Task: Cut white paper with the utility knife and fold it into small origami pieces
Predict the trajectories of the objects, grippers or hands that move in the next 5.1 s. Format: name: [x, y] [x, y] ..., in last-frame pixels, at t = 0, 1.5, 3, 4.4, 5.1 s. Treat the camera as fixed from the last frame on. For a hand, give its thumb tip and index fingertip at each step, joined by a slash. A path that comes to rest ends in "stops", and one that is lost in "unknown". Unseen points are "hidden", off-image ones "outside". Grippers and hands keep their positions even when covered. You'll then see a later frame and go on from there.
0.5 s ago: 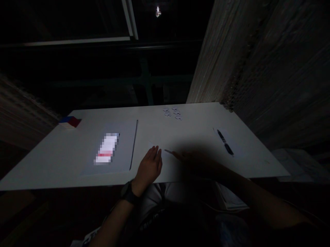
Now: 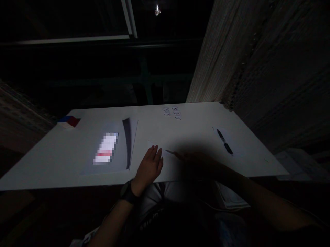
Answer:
yellow utility knife: [177, 155] [178, 155] [184, 159] [228, 132] [231, 141]
folded white paper triangle: [162, 151] [161, 149] [163, 150] [163, 157] [163, 161]
left hand: [162, 161]/[163, 150] [163, 162]/[168, 153] [164, 162]/[168, 154] [157, 169]/[165, 162] [159, 175]/[166, 164]
right hand: [189, 164]/[175, 153] [189, 165]/[176, 155] [195, 170]/[181, 158] [226, 132]/[228, 129] [171, 164]/[172, 160]

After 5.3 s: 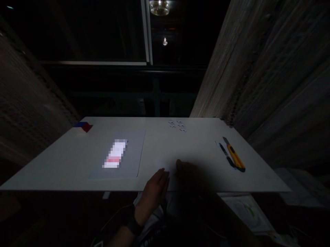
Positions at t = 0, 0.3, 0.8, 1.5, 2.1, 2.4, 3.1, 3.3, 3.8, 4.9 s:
yellow utility knife: [234, 155] [234, 155] [234, 155] [234, 155] [234, 155] [234, 155] [234, 155] [234, 155] [234, 155] [223, 141]
folded white paper triangle: [170, 169] [170, 157] [170, 134] [168, 132] [166, 142] [166, 142] [160, 141] [161, 144] hidden [168, 152]
left hand: [166, 182]/[171, 173] [170, 191]/[176, 186] [171, 138]/[170, 138] [167, 132]/[166, 135] [162, 129]/[164, 133] [163, 130]/[161, 132] [153, 131]/[150, 133] [155, 132]/[152, 134] unknown
right hand: [178, 173]/[177, 168] [181, 161]/[180, 156] [179, 143]/[181, 145] [172, 141]/[175, 144] [176, 148]/[177, 150] [174, 149]/[177, 150] [163, 189]/[161, 168] [169, 185]/[171, 167] [245, 191]/[234, 177] [225, 147]/[225, 142]

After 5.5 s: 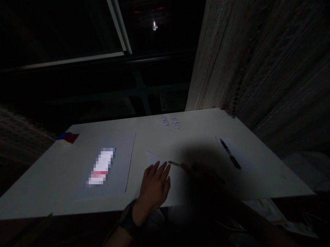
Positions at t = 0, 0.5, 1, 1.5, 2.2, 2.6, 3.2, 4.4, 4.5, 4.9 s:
yellow utility knife: [187, 168] [187, 168] [186, 168] [188, 170] [184, 168] [185, 168] [186, 170] [192, 173] stops
right hand: [193, 174]/[184, 166] [193, 178]/[183, 166] [193, 176]/[182, 166] [194, 179]/[184, 167] [190, 177]/[181, 168] [190, 177]/[181, 167] [191, 179]/[182, 168] [199, 184]/[187, 172] [199, 185]/[187, 173] [200, 181]/[188, 168]

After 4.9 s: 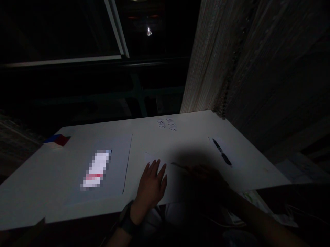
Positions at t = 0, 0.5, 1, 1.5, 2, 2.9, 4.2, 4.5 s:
yellow utility knife: [189, 169] [228, 146] [226, 148] [232, 159] stops
folded white paper triangle: [155, 158] [156, 161] [158, 159] [159, 156] [159, 158] [158, 157] [136, 155] [139, 157]
left hand: [166, 178]/[167, 165] [156, 174]/[162, 167] [154, 160]/[157, 156] [162, 147]/[163, 149] [161, 147]/[162, 151] [159, 145]/[159, 149] [140, 140]/[143, 148] [147, 143]/[147, 150]
right hand: [196, 179]/[184, 167] [228, 149]/[229, 147] [223, 146]/[224, 147] [159, 144]/[165, 146] [160, 143]/[166, 147] [159, 145]/[163, 149] [205, 180]/[207, 187] unknown

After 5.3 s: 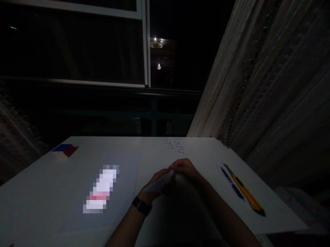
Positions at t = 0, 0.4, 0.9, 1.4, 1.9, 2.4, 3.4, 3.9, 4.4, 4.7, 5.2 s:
yellow utility knife: [245, 191] [245, 191] [245, 191] [245, 191] [245, 191] [245, 191] [245, 191] [238, 180] [239, 179] [240, 178] [195, 194]
folded white paper triangle: [161, 181] [163, 184] [168, 182] [170, 184] [170, 182] [171, 182] [173, 172] [175, 202] [167, 197] [165, 195] [163, 187]
right hand: [172, 167]/[172, 170] [175, 164]/[176, 166] [176, 160]/[175, 170] [174, 164]/[176, 170] [176, 161]/[175, 165] [175, 162]/[176, 166] [180, 161]/[181, 162] [239, 180]/[241, 180] unknown

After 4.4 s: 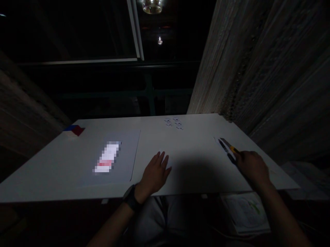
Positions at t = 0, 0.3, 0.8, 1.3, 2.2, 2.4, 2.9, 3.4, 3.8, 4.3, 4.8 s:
yellow utility knife: [233, 147] [233, 146] [187, 161] [186, 165] [187, 168] [189, 168] [189, 168] [186, 166] [184, 166] [186, 167] [188, 168]
folded white paper triangle: [162, 164] [160, 163] [157, 156] [158, 160] stops
left hand: [171, 170]/[169, 157] [171, 167]/[168, 156] [169, 171]/[168, 161] [168, 181]/[172, 166] stops

